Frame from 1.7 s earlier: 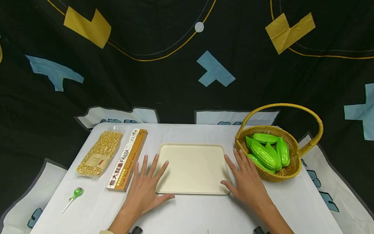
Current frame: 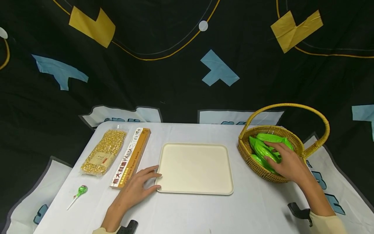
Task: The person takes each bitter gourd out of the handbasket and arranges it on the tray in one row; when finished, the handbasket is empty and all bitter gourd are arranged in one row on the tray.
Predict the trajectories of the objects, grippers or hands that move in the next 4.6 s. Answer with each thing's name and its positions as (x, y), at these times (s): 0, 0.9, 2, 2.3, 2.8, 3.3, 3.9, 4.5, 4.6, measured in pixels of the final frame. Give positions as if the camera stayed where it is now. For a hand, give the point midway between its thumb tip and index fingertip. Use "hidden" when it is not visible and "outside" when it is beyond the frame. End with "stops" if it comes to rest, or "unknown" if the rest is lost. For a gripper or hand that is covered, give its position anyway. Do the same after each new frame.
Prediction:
green bitter gourd: (266, 154) (267, 154) (261, 149) (253, 154) (241, 158) (228, 160) (217, 162) (206, 162) (204, 162)
right hand: (259, 151) (259, 153) (254, 149) (246, 153) (235, 156) (223, 158) (211, 159) (199, 158) (198, 158)

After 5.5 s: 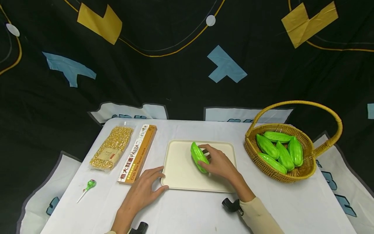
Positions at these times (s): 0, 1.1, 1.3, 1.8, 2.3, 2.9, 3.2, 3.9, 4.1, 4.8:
green bitter gourd: (199, 158) (182, 154) (180, 154) (175, 153) stops
right hand: (193, 154) (177, 149) (175, 148) (170, 146) (169, 146) (180, 143) (189, 143) (206, 143) (213, 143) (234, 140)

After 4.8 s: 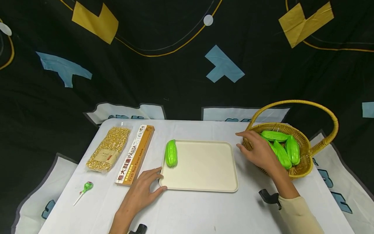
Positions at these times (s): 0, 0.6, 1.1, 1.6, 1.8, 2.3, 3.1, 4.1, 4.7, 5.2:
green bitter gourd: (264, 145) (264, 145) (264, 145) (264, 143) (264, 143) (265, 144) (267, 142) (268, 142) (264, 144) (257, 146)
right hand: (232, 140) (245, 138) (251, 140) (255, 141) (255, 141) (253, 142) (257, 142) (259, 142) (257, 143) (249, 145)

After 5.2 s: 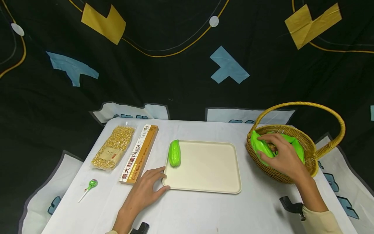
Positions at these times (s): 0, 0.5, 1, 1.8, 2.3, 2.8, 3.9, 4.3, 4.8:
green bitter gourd: (261, 147) (250, 152) (237, 155) (223, 158) (215, 158) (209, 157) (195, 156) (191, 155) (188, 154)
right hand: (253, 146) (241, 149) (229, 153) (215, 156) (207, 157) (201, 154) (187, 152) (184, 151) (181, 148)

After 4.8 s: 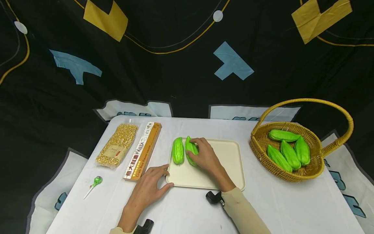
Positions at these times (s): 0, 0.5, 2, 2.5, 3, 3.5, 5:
right hand: (184, 146) (183, 144) (195, 143) (202, 143) (209, 142) (218, 142) (247, 144)

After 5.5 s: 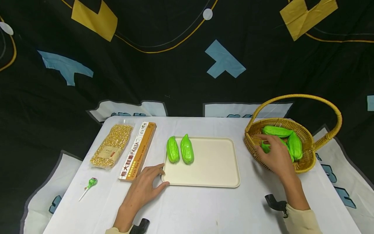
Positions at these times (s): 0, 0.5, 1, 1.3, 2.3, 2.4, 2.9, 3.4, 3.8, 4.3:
right hand: (252, 141) (259, 143) (262, 145) (263, 147) (259, 149) (259, 149) (258, 149) (259, 146) (261, 145) (263, 143)

